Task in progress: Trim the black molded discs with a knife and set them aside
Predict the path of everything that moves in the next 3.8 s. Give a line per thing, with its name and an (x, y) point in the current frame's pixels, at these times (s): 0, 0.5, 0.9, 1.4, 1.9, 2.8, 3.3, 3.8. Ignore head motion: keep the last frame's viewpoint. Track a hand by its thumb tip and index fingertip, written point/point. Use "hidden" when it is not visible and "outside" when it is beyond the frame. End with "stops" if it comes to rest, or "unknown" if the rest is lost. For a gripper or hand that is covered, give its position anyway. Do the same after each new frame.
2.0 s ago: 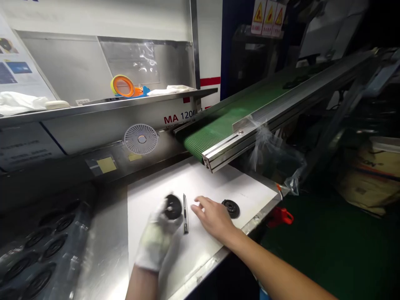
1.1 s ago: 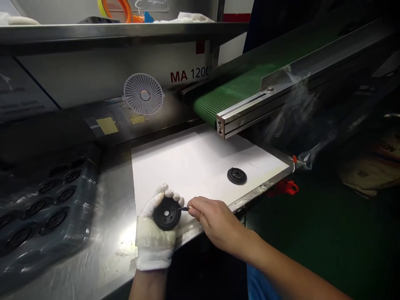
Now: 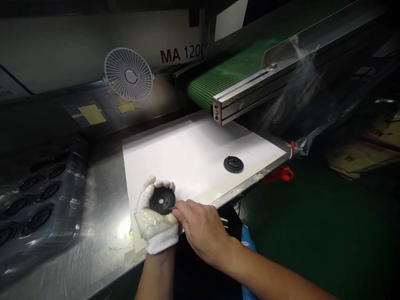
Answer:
left hand: (154, 186)/(152, 181) (154, 184)/(154, 178) (156, 187)/(159, 175) (157, 187)/(160, 176) (155, 187)/(154, 181) (157, 185)/(156, 180) (156, 185)/(155, 179) (155, 184)/(153, 179)

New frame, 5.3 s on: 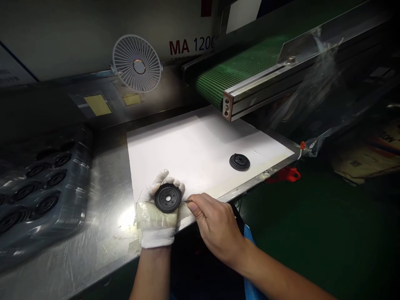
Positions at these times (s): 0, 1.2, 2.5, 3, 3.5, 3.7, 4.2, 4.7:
black molded disc: (168, 198) (169, 197) hidden (102, 171) stops
black molded disc: (239, 162) (239, 162) (239, 162) (209, 178) (168, 199) (168, 204) (171, 201) (172, 199)
slim utility knife: (206, 208) (210, 216) (271, 190) (286, 174) (207, 200) (207, 203) (211, 210) (211, 209)
left hand: (162, 184)/(165, 173) (164, 178)/(163, 168) (119, 160)/(119, 160) (259, 166)/(257, 161) (165, 184)/(165, 178) (163, 187)/(162, 182) (165, 182)/(163, 176) (165, 184)/(168, 171)
right hand: (191, 204)/(189, 207) (190, 213)/(192, 216) (266, 188)/(252, 182) (280, 171)/(267, 165) (193, 197)/(194, 205) (188, 198)/(191, 206) (189, 206)/(192, 212) (190, 204)/(191, 210)

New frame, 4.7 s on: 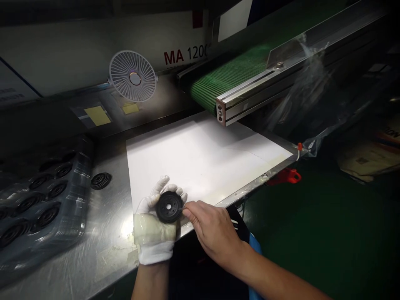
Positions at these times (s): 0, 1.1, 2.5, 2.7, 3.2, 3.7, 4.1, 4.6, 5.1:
slim utility knife: (208, 216) (209, 214) (205, 221) (209, 214) (207, 217) (207, 218) (205, 224) (231, 210) (223, 206)
left hand: (161, 192)/(164, 179) (161, 189)/(163, 180) (164, 185)/(162, 179) (166, 189)/(173, 176) (166, 188)/(168, 177) (166, 190)/(171, 178) (162, 190)/(163, 181) stops
right hand: (186, 212)/(189, 218) (187, 209)/(188, 213) (183, 216)/(186, 222) (188, 209)/(190, 214) (186, 211)/(188, 217) (187, 211)/(189, 217) (184, 218)/(186, 225) (206, 230)/(214, 222) (215, 212)/(205, 191)

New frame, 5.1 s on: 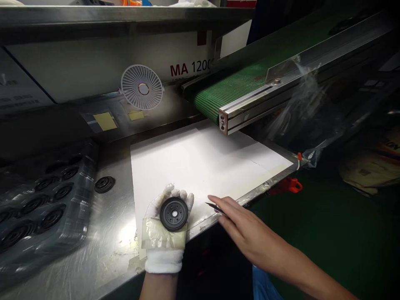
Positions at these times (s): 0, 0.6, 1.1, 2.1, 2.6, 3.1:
black molded disc: (174, 214) (176, 222) (178, 224) (178, 228) (177, 228) hidden
slim utility knife: (225, 212) (275, 227) (230, 221) (229, 226) (227, 222) (236, 210)
left hand: (166, 197)/(168, 188) (167, 199)/(170, 196) (170, 205)/(174, 197) (169, 207)/(171, 201) (170, 209)/(172, 204) unknown
right hand: (218, 218)/(208, 197) (220, 219)/(217, 219) (196, 217)/(197, 215) (195, 220)/(196, 222) (194, 221)/(194, 224) (210, 211)/(209, 210)

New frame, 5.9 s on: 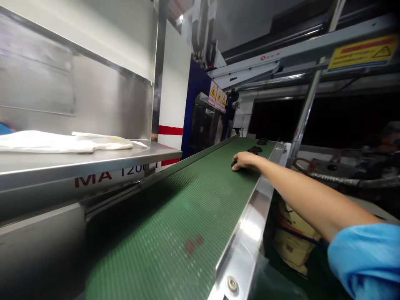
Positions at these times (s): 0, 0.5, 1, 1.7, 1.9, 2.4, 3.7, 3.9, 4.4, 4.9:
black molded disc: (236, 164) (243, 154) hidden hidden hidden hidden hidden hidden hidden hidden

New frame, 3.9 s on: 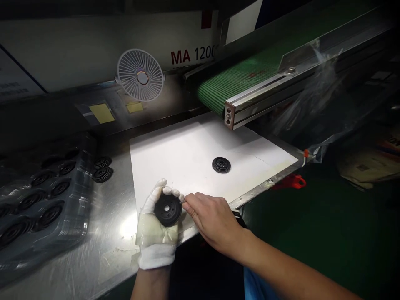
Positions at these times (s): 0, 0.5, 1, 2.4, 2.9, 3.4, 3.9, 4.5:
slim utility knife: (209, 208) (206, 220) (207, 218) (206, 218) (206, 217) (206, 218) (204, 224) (205, 222)
left hand: (163, 189)/(162, 182) (160, 189)/(157, 183) (161, 187)/(161, 183) (157, 188)/(156, 184) (157, 190)/(153, 184) (160, 191)/(162, 179) (160, 189)/(159, 182) (161, 191)/(161, 183)
right hand: (186, 205)/(191, 210) (183, 214)/(186, 218) (184, 212)/(187, 217) (183, 212)/(186, 218) stops

